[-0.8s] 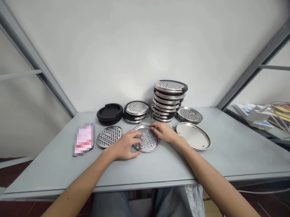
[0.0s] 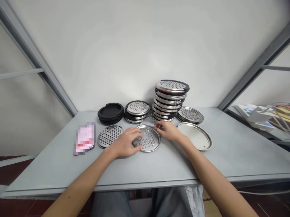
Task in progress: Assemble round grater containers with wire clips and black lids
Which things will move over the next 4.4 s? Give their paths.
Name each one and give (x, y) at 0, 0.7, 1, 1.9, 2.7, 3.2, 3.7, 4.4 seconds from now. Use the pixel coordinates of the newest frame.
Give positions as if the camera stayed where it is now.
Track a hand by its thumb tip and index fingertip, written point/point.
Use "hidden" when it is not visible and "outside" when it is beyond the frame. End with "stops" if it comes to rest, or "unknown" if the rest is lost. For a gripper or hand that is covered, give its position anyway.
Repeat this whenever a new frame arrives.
left hand: (141, 147)/(144, 139) (140, 151)/(144, 134) (141, 156)/(144, 132) (141, 158)/(143, 134) stops
right hand: (156, 128)/(154, 127) (156, 131)/(153, 133) (156, 133)/(153, 134) (156, 134)/(152, 134) (156, 135)/(151, 134) (153, 134)/(153, 134) stops

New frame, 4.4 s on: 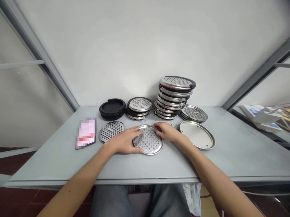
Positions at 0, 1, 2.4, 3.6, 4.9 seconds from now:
gray perforated metal disc: (149, 139) (148, 139) (149, 139) (154, 129) (122, 122)
left hand: (143, 153)/(145, 132) (143, 153)/(144, 132) (142, 153)/(144, 127) (141, 147)/(143, 126) (128, 131)/(121, 110)
right hand: (156, 130)/(156, 132) (156, 129)/(154, 130) (154, 131)/(153, 132) (161, 121)/(161, 123) (154, 121)/(151, 119)

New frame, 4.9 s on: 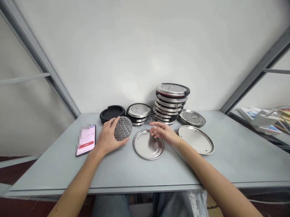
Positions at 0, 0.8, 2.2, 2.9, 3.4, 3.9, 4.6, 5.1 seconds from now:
gray perforated metal disc: (121, 129) (113, 136) stops
shallow round steel tray: (149, 145) (149, 145) (149, 145) (151, 140) (188, 132) (197, 136) (195, 138) (196, 138)
left hand: (128, 137)/(120, 117) (118, 142)/(112, 126) (143, 165)/(146, 132) (147, 160)/(146, 129) (146, 150)/(143, 124) (145, 147)/(143, 124) (144, 147)/(146, 130) (144, 146)/(146, 135)
right hand: (153, 127)/(150, 125) (152, 127)/(149, 127) (155, 131)/(152, 131) (155, 126)/(155, 124) (191, 118)/(193, 116) (205, 125)/(207, 124) (199, 129)/(200, 128) (201, 128)/(200, 128)

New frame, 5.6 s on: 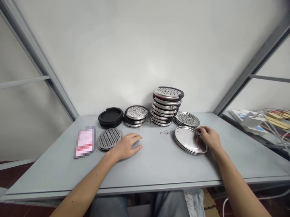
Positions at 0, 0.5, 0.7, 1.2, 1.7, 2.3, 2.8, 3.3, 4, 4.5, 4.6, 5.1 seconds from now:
round steel container with perforated lid: (137, 112) (137, 112) (137, 112) (137, 112) (137, 112) (138, 112) (138, 113) (146, 126) (146, 145) (146, 144) (147, 144) (146, 138)
black round cover with partial rim: (135, 113) (135, 113) (135, 113) (135, 113) (135, 113) (137, 112) (137, 114) (143, 125) (144, 143) (145, 143) (145, 143) (143, 139)
left hand: (141, 146)/(143, 138) (142, 148)/(144, 141) (141, 146)/(144, 141) (137, 138)/(141, 137) (134, 131)/(137, 126) (135, 123)/(138, 115) (133, 120)/(137, 114) (137, 136)/(143, 131) (141, 168)/(144, 130) (149, 162)/(141, 128) (148, 163)/(141, 129) (146, 150)/(140, 128)
right hand: (200, 129)/(196, 130) (201, 122)/(196, 122) (159, 129)/(155, 129) (146, 137)/(143, 134) (146, 137)/(143, 134) (147, 137)/(144, 135) (148, 135)/(145, 133) (157, 118)/(148, 121) (148, 129)/(154, 137) (152, 127)/(150, 129) (150, 131)/(148, 130) (150, 142)/(145, 133)

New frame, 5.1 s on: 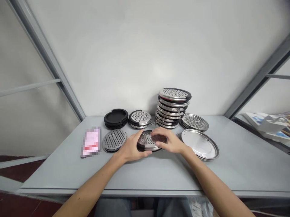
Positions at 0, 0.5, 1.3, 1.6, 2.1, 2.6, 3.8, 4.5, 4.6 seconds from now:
round steel container with perforated lid: (151, 140) (153, 137) (154, 136) (154, 136) (154, 137) (153, 136) (161, 128) (158, 129) (154, 133)
black round cover with partial rim: (148, 142) (149, 138) (149, 137) (149, 137) (149, 138) (148, 137) (146, 134) (130, 122) (128, 122)
left hand: (150, 153)/(145, 129) (147, 142)/(147, 132) (147, 140)/(147, 135) (148, 140)/(148, 135) (148, 145)/(150, 133) (148, 146)/(150, 132) (139, 134)/(140, 127) (118, 123)/(118, 118) (117, 124)/(117, 118)
right hand: (155, 145)/(150, 136) (157, 143)/(152, 135) (159, 140)/(154, 134) (159, 139)/(155, 134) (159, 139)/(154, 134) (155, 142)/(149, 134) (173, 123)/(167, 122) (167, 128)/(163, 125) (162, 133)/(157, 131)

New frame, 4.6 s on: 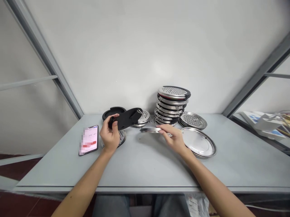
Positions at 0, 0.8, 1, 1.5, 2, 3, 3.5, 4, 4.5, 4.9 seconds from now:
round steel container with perforated lid: (153, 130) (146, 142) stops
black round cover with partial rim: (126, 119) (142, 128) (145, 132) (148, 133) (152, 133) (110, 113) (112, 114) stops
left hand: (115, 121)/(115, 116) (137, 137)/(136, 128) (141, 142)/(142, 132) (144, 148)/(145, 131) (143, 148)/(144, 144) (111, 119)/(109, 117) (112, 121)/(110, 119) (114, 119)/(112, 117) (111, 120)/(111, 118) (111, 119)/(110, 118)
right hand: (160, 131)/(156, 129) (155, 135)/(151, 137) (162, 123)/(153, 129) (159, 127)/(158, 127) (163, 126)/(162, 128) (158, 127)/(154, 129) (156, 129)/(151, 132) (155, 130)/(151, 132) stops

